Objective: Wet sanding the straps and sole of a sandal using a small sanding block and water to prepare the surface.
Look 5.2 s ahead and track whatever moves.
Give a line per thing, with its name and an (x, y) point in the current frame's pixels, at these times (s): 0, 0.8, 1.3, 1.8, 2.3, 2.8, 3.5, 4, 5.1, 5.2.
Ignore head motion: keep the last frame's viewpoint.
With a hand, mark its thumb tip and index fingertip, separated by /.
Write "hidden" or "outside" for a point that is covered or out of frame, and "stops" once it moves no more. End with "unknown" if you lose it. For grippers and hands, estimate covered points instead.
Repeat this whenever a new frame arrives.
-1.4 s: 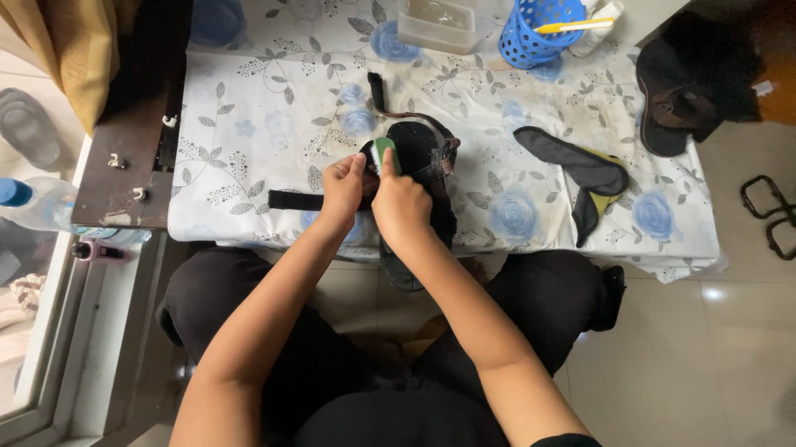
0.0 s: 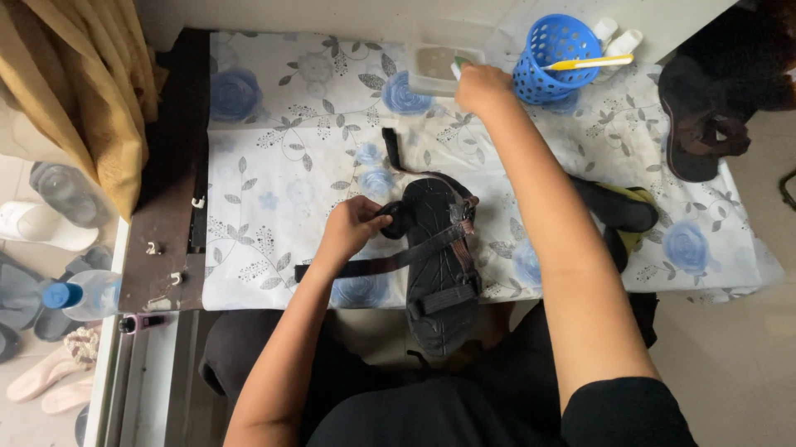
green scrub brush with white bristles: (463, 68) (415, 202) (391, 239) (397, 233) (397, 228) (412, 197) (408, 214) (392, 203) (388, 200) (385, 200)
left hand: (388, 219)/(381, 218) (386, 211)/(393, 213) (378, 209)/(384, 207) stops
right hand: (470, 91)/(465, 75) (425, 240)/(424, 202) (402, 287)/(398, 240) (405, 280)/(400, 233) (400, 275)/(399, 227) (406, 231)/(415, 194) (405, 245)/(414, 212) (392, 247)/(394, 220) (390, 232)/(389, 197) (387, 245)/(386, 213)

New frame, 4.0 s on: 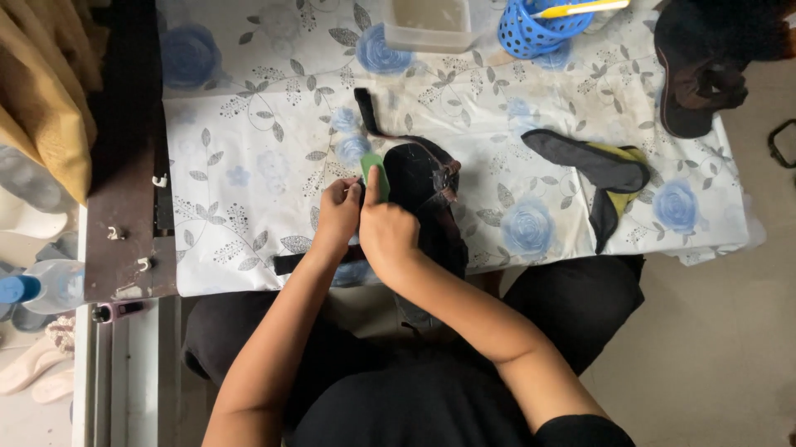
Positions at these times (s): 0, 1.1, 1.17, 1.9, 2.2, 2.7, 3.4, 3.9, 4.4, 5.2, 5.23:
green scrub brush with white bristles: (373, 175) (368, 172) (365, 173) (392, 202) (372, 174) (374, 205) (434, 65) (453, 29) (445, 32) (406, 184) (396, 192)
left hand: (353, 185)/(363, 184) (354, 187)/(366, 186) (355, 184)/(367, 182) (355, 177)/(367, 176) (358, 180)/(366, 177) (354, 184)/(363, 181) (378, 191)/(370, 185) (369, 194)/(367, 190) (363, 182)/(372, 188) (358, 195)/(370, 190) (357, 195)/(369, 190)
right hand: (375, 222)/(375, 194) (371, 207)/(369, 169) (370, 221)/(366, 187) (401, 245)/(395, 200) (375, 218)/(372, 169) (376, 252)/(375, 218) (440, 99)/(443, 64) (466, 42)/(468, 37) (459, 60)/(456, 33) (408, 227)/(409, 184) (402, 238)/(400, 193)

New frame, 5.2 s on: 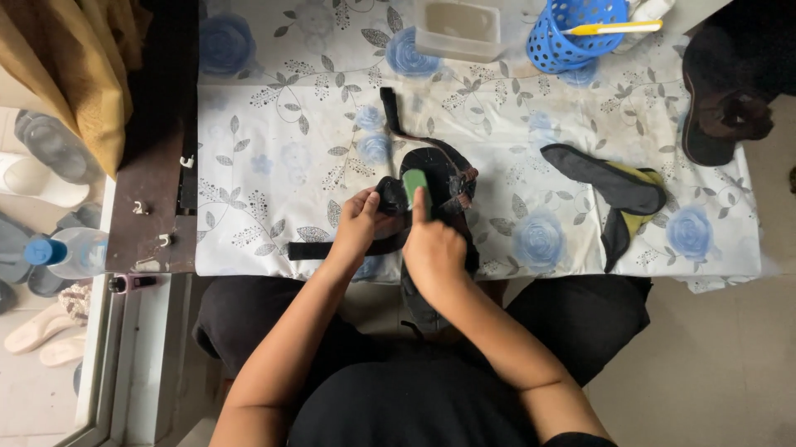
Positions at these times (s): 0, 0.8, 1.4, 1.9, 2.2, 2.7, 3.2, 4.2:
green scrub brush with white bristles: (415, 190) (392, 219) (386, 178) (385, 203) (382, 179) (401, 214) (410, 181) (406, 213)
right hand: (416, 235)/(419, 192) (400, 272)/(397, 223) (398, 223)/(386, 178) (397, 251)/(386, 206) (388, 218)/(381, 178) (411, 258)/(408, 218) (413, 216)/(414, 183) (410, 260)/(415, 217)

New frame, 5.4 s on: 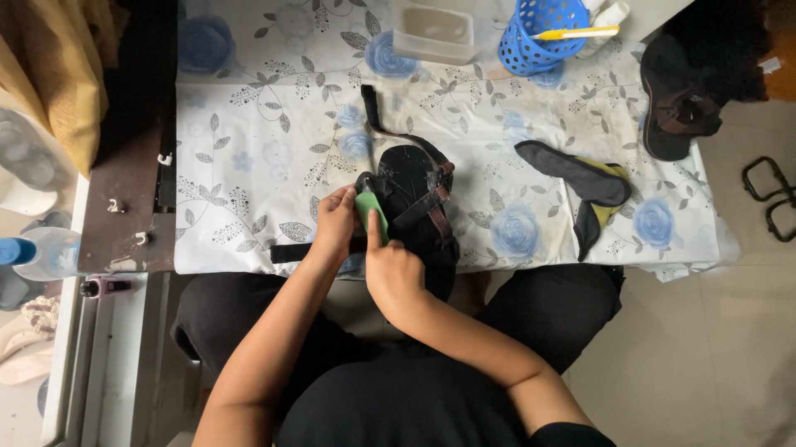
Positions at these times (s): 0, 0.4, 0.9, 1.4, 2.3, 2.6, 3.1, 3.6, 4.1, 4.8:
green scrub brush with white bristles: (371, 212) (402, 191) (373, 205) (375, 185) (374, 167) (377, 211) (412, 201) (389, 208) (388, 178) (428, 200)
right hand: (381, 258)/(372, 215) (407, 218)/(410, 196) (383, 237)/(378, 212) (381, 229)/(376, 191) (381, 206)/(378, 169) (386, 255)/(378, 217) (422, 231)/(416, 204) (394, 254)/(393, 216) (401, 215)/(390, 183) (439, 229)/(439, 196)

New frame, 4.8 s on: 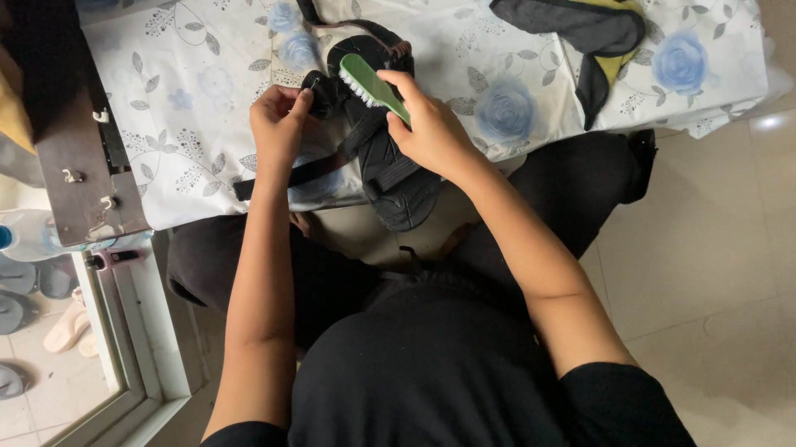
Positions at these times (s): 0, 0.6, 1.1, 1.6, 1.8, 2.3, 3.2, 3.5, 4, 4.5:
green scrub brush with white bristles: (368, 84) (322, 104) outside (298, 57) (324, 82) (324, 114) (316, 96) (327, 107) (337, 98) (313, 83)
right hand: (390, 117)/(380, 76) (356, 127)/(338, 67) (567, 18)/outside (322, 96)/(314, 51) (347, 121)/(332, 81) (347, 158)/(329, 120) (337, 148)/(319, 97) (349, 164)/(335, 112) (349, 156)/(346, 104) (329, 141)/(321, 90)

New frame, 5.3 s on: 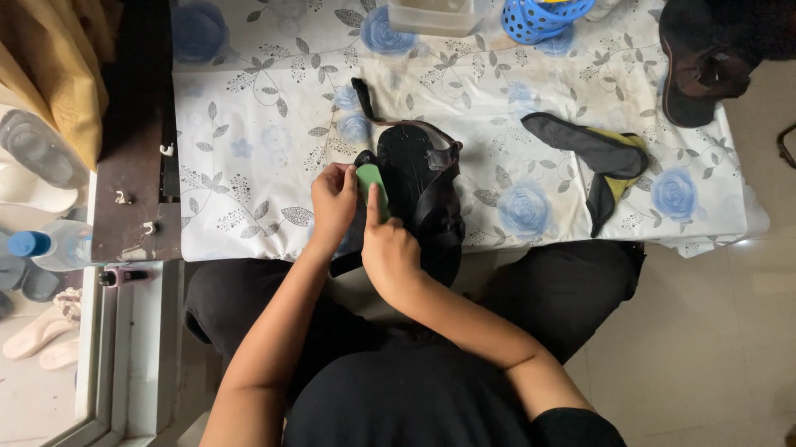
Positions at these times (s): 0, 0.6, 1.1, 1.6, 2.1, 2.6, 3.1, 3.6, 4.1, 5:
green scrub brush with white bristles: (372, 186) (371, 155) (373, 149) (369, 182) (496, 180) (489, 172) (366, 172) (379, 179) (384, 176) (387, 165)
right hand: (378, 236)/(376, 187) (372, 197)/(377, 155) (378, 187)/(380, 146) (395, 207)/(376, 166) (509, 206)/(507, 165) (497, 199)/(516, 161) (378, 202)/(370, 174) (390, 202)/(385, 183) (391, 201)/(386, 181) (394, 196)/(389, 172)

